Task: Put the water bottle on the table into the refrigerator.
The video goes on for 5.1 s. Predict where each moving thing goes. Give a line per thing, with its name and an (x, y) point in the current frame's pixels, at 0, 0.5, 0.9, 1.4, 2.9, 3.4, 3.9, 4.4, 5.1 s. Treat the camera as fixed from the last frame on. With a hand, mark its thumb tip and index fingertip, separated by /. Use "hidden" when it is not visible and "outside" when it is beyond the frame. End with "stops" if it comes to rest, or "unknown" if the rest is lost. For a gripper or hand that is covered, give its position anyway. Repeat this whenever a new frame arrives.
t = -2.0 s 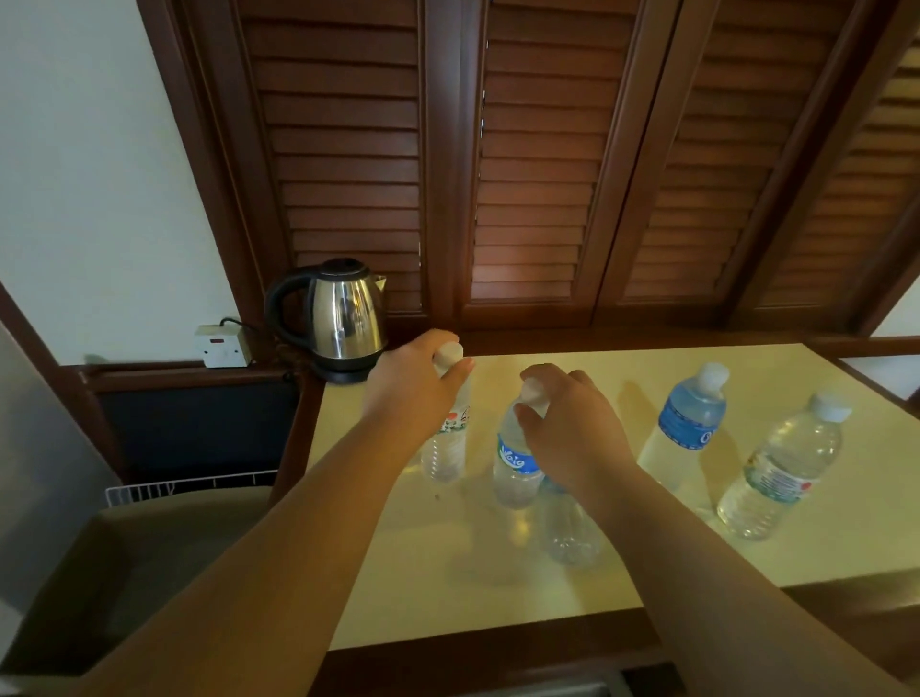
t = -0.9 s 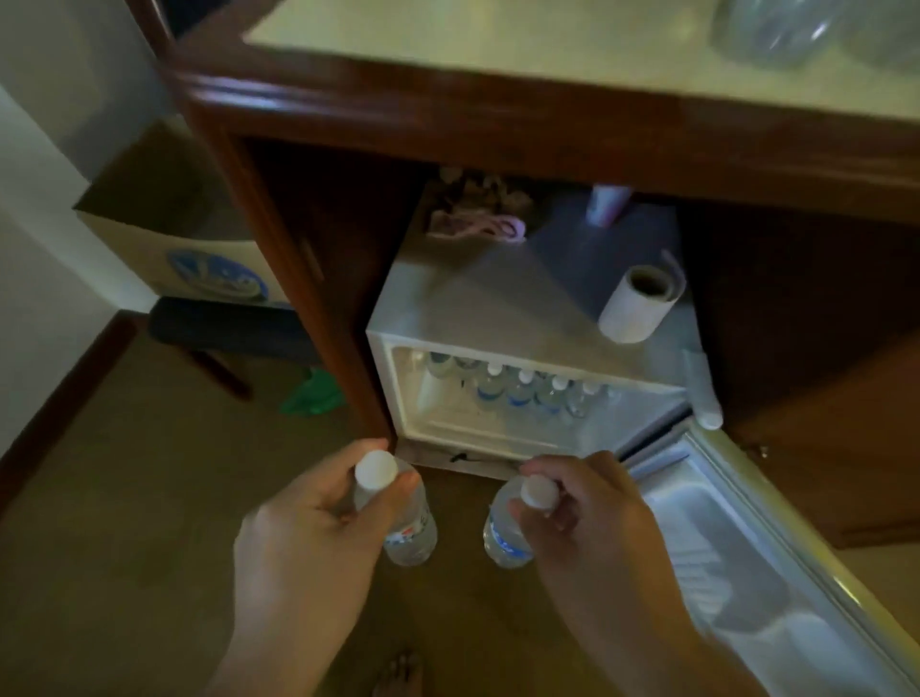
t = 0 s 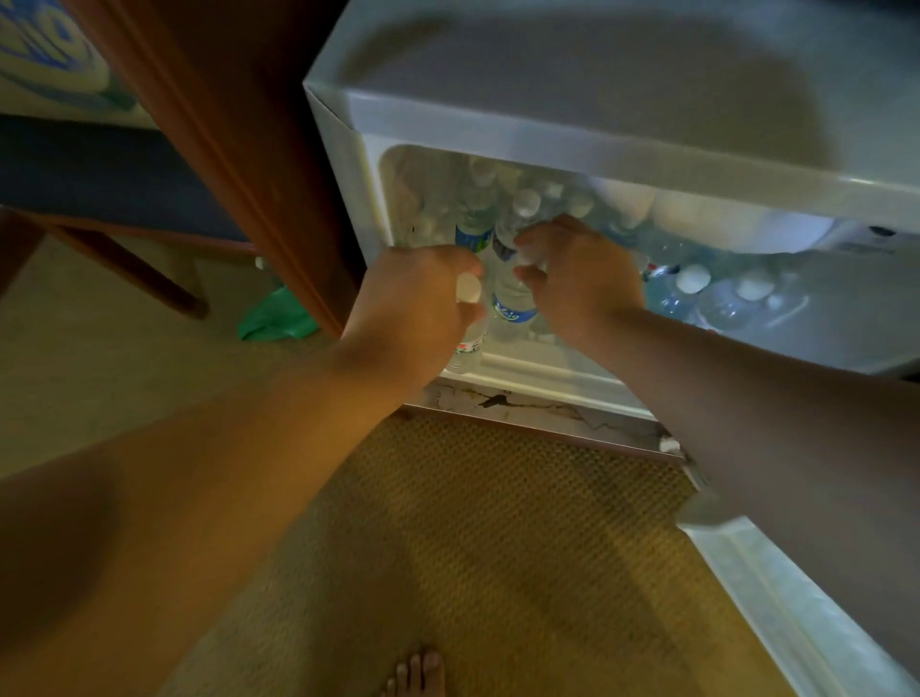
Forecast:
water bottle with white, green and red label: (464, 333) hidden hidden hidden hidden hidden hidden (475, 278) (475, 278)
left hand: (488, 308)/(479, 270) (467, 270)/(469, 256) (454, 249)/(469, 237) (474, 282)/(498, 229) unknown
right hand: (525, 263)/(520, 245) (523, 257)/(514, 241) (553, 318)/(542, 278) (601, 393)/(598, 335) unknown

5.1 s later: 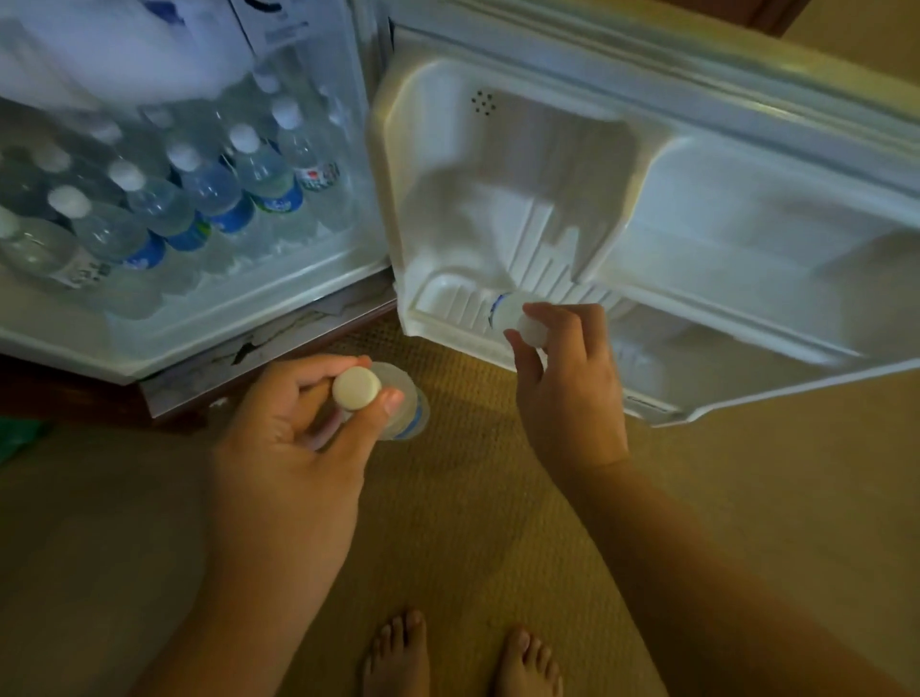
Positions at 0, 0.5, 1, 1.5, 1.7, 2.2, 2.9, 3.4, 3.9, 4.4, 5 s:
water bottle with blue and green label: (391, 404) (448, 367) (499, 277) (526, 306) (530, 308) (591, 318) (581, 339) stops
water bottle with blue and green label: (515, 318) (626, 351) (644, 346) (645, 346) (651, 346) (649, 341) hidden hidden hidden hidden (637, 330)
left hand: (397, 408)/(369, 374) (461, 346)/(436, 317) (525, 248)/(503, 225) (553, 284)/(541, 262) (568, 290)/(542, 265) (629, 320)/(606, 284) (481, 529)/(403, 366) unknown
right hand: (518, 336)/(536, 312) (643, 338)/(659, 341) (672, 339)/(702, 327) (671, 348)/(699, 327) (671, 357)/(706, 330) (665, 361)/(700, 329) unknown

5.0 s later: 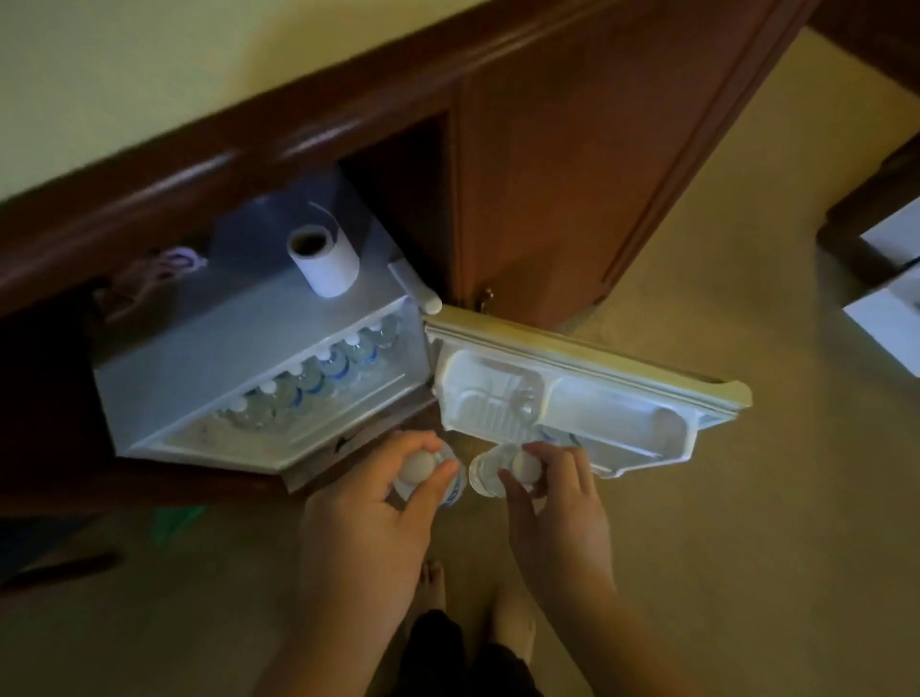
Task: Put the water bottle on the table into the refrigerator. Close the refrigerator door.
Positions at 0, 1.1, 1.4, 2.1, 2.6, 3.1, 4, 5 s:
water bottle with wide blue shoulder label: (436, 476) (450, 456) (456, 457) (494, 397) (487, 404) (478, 410) (478, 410) hidden
water bottle with pale green and red label: (502, 470) (520, 402) (515, 410) (515, 410) (515, 410) (515, 410) hidden hidden
mini refrigerator door: (575, 402) (575, 402) (575, 402) (575, 402) (583, 390) (574, 399) (485, 487) (320, 426)
left hand: (457, 474)/(449, 458) (461, 453)/(456, 436) (468, 455)/(462, 436) (505, 398)/(500, 388) (499, 405)/(495, 397) (480, 448)/(469, 422) (220, 408)/(182, 380) (176, 420)/(190, 385)
right hand: (503, 480)/(519, 453) (506, 428)/(510, 389) (501, 448)/(519, 394) (534, 449)/(538, 415) (544, 356)/(559, 328) (541, 361)/(559, 338) (475, 464)/(489, 417) (254, 423)/(261, 372)

